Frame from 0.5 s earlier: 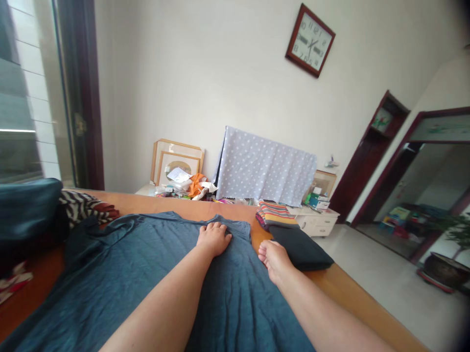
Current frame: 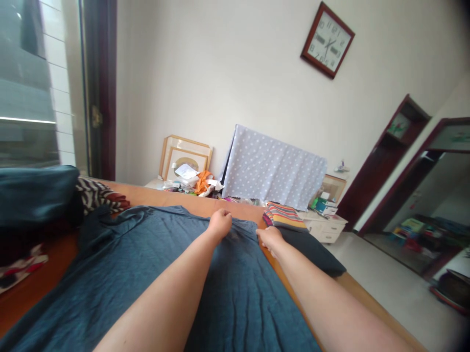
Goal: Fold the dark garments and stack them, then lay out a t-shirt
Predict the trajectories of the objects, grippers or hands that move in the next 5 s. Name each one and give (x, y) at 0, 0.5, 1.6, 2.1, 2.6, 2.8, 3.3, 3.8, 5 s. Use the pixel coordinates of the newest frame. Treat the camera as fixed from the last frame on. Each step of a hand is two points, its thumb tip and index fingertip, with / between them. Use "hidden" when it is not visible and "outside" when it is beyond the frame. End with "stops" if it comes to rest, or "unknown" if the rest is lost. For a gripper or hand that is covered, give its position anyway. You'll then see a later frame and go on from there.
dark blue t-shirt: (198, 298) (196, 300) (198, 307) (200, 305) (197, 304) (195, 307) (196, 310) (197, 310) (201, 289)
left hand: (233, 216)/(234, 217) (227, 206)/(233, 218) (225, 206)/(231, 217) (235, 210)/(234, 217) (210, 207)/(211, 207) (208, 208)/(209, 207) (208, 212)/(210, 211) (230, 230)/(220, 227) (209, 203)/(212, 211)

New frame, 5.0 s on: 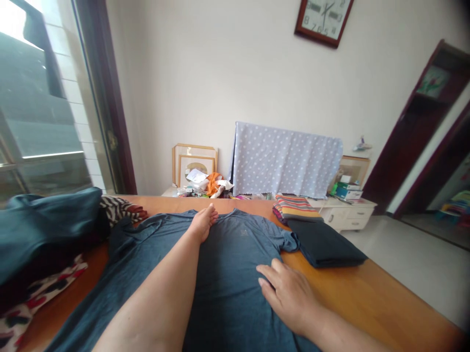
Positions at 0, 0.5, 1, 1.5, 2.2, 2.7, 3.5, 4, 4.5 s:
dark blue t-shirt: (213, 284) (216, 285) (216, 295) (195, 351) outside hidden hidden hidden hidden
left hand: (214, 204)/(218, 211) (214, 203)/(215, 210) (191, 212)/(195, 222) (77, 294)/(104, 296) unknown
right hand: (264, 281)/(257, 270) (264, 280)/(258, 272) (264, 282)/(259, 273) (269, 295)/(263, 278) unknown

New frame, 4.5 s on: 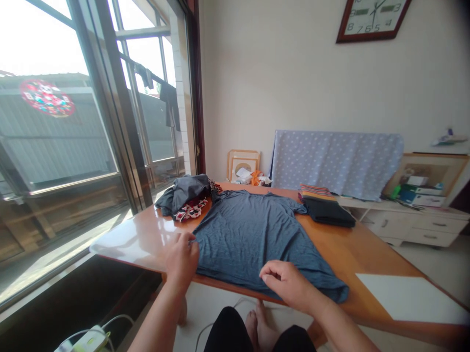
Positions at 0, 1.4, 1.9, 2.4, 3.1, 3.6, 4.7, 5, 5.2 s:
left hand: (193, 243)/(195, 241) (248, 256)/(246, 250) (248, 256)/(246, 250) (250, 258)/(246, 249) (256, 263)/(251, 252) (262, 286)/(267, 282) (266, 277)/(265, 279) (251, 248)/(252, 248) (240, 246)/(235, 236)
right hand: (267, 276)/(264, 283) (347, 288)/(331, 275) (355, 285)/(351, 287) (359, 289)/(354, 293) (336, 291)/(334, 291) (307, 293)/(304, 297) (306, 287)/(306, 287) (307, 266)/(304, 267) (306, 256)/(302, 246)

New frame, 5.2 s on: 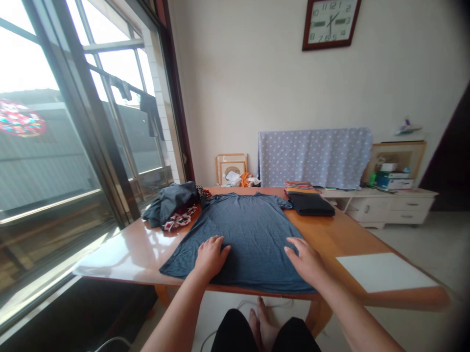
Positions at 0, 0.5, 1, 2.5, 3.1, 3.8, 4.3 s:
right hand: (289, 249)/(286, 240) (286, 260)/(288, 248) (288, 253)/(288, 244) (258, 217)/(260, 224) (257, 220)/(258, 226) (254, 233)/(254, 236) (254, 235)/(254, 237)

